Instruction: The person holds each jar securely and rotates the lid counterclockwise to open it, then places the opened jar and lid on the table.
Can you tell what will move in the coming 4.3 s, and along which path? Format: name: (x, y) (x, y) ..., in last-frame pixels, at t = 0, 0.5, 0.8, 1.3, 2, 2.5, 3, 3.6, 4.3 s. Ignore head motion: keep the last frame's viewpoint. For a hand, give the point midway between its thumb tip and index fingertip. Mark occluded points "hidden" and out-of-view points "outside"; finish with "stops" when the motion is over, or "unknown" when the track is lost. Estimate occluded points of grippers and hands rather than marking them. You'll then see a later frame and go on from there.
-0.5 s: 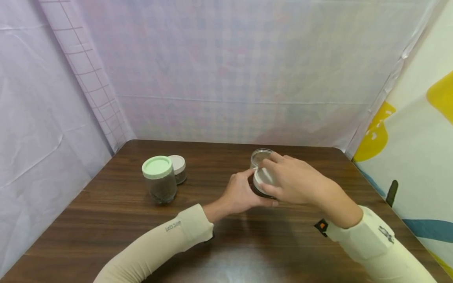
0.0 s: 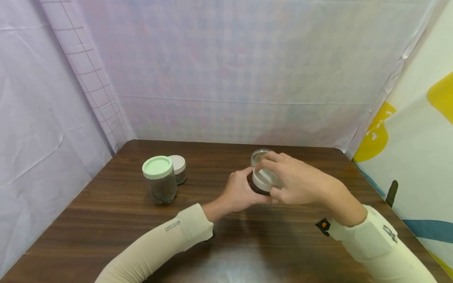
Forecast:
left hand: (269, 186) (271, 186) (271, 188) (273, 190) (273, 188) (274, 193) stops
right hand: (262, 180) (260, 160) (261, 163) (259, 172) (261, 186) (257, 168) (261, 179) (263, 188) (256, 167)

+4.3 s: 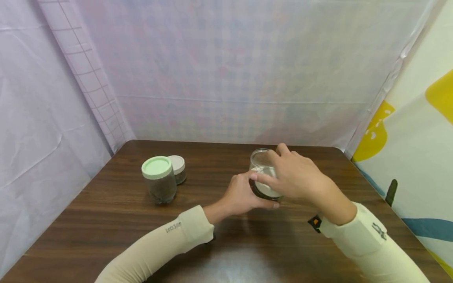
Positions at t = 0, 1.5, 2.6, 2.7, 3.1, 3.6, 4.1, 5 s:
white screw lid: (268, 182) (269, 184) (291, 165) (293, 166) (301, 186) (306, 199) (309, 201) (308, 204)
left hand: (273, 192) (273, 191) (263, 191) (263, 190) (260, 187) stops
right hand: (256, 167) (263, 188) (283, 168) (287, 168) (294, 187) (296, 198) (298, 201) (297, 203)

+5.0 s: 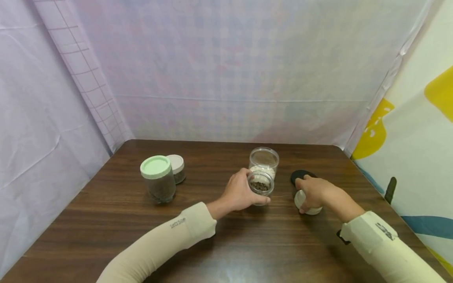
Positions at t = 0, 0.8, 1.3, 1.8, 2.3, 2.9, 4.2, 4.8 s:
left hand: (259, 187) (256, 183) (259, 185) (259, 190) (259, 189) (245, 160) (162, 172) (162, 175)
right hand: (296, 201) (297, 201) (297, 201) (296, 201) (297, 202) (296, 202) (297, 189) unknown

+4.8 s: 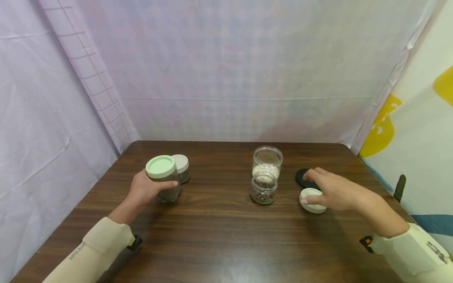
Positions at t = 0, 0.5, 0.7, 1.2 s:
tall jar with dark contents: (166, 184) (168, 185) (172, 181) (193, 170)
mint green screw lid: (161, 166) (164, 167) (169, 162) (192, 151)
left hand: (167, 174) (170, 174) (175, 171) (198, 160)

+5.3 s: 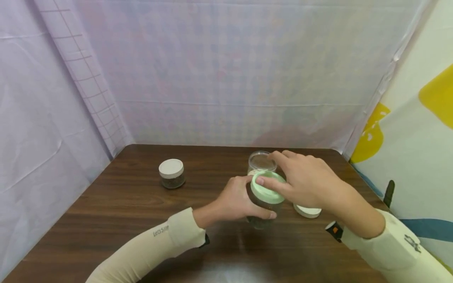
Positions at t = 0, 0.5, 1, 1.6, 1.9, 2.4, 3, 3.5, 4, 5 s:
mint green screw lid: (269, 187) (269, 188) (268, 189) (269, 189) (269, 190) (270, 192) (270, 194) stops
left hand: (271, 200) (272, 204) (271, 201) (271, 202) (271, 202) (273, 206) (272, 207) (275, 206) (274, 204) (274, 210)
right hand: (261, 169) (255, 182) (252, 192) (258, 195) (258, 167) (258, 180) (255, 194) (261, 200) (262, 172) (259, 194)

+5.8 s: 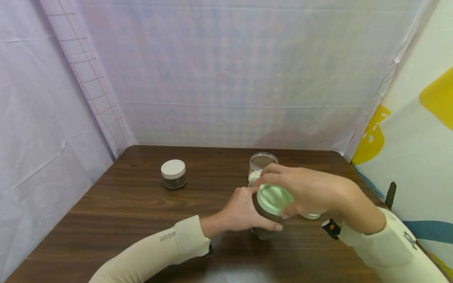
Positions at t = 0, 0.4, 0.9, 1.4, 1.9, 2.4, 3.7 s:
right hand: (264, 202) (263, 172) (261, 187) (256, 193) (264, 203) (256, 183) (263, 204)

